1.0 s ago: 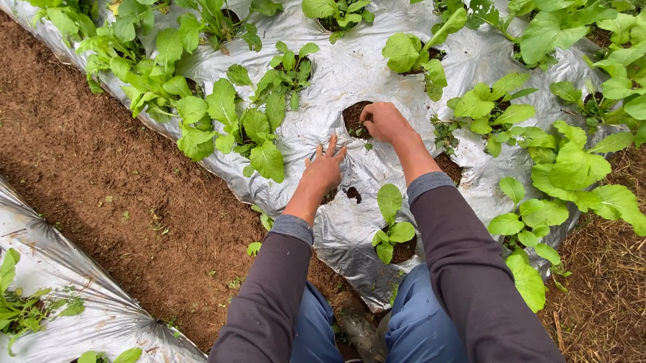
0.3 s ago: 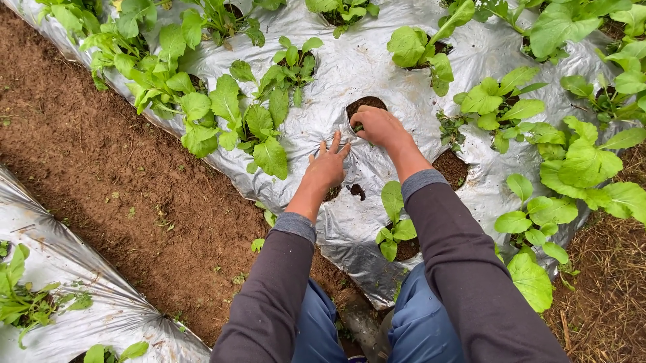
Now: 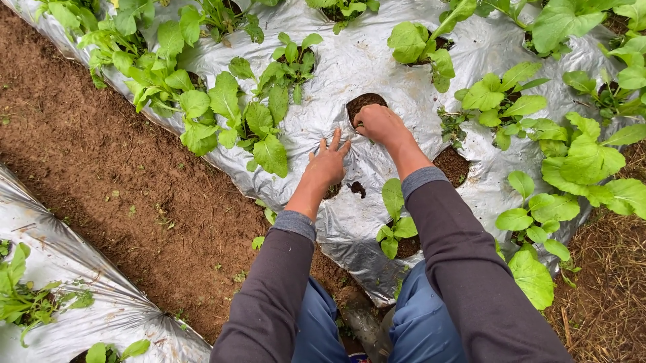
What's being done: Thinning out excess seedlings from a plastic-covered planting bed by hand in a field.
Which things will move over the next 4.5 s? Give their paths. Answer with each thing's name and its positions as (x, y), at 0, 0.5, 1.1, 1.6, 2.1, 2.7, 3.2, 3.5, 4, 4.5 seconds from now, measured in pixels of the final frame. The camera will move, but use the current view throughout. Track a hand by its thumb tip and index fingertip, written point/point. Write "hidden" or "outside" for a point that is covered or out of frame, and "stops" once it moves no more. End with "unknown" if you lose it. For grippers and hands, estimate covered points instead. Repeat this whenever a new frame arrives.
right hand: (357, 128)/(357, 128) (357, 129)/(364, 131) (362, 131)/(363, 126) (361, 122)/(366, 120) (361, 131)/(358, 128) (384, 111)/(382, 110) (376, 130)/(376, 126) (373, 130)/(376, 126) (376, 126)/(376, 123) (378, 121)/(375, 116)

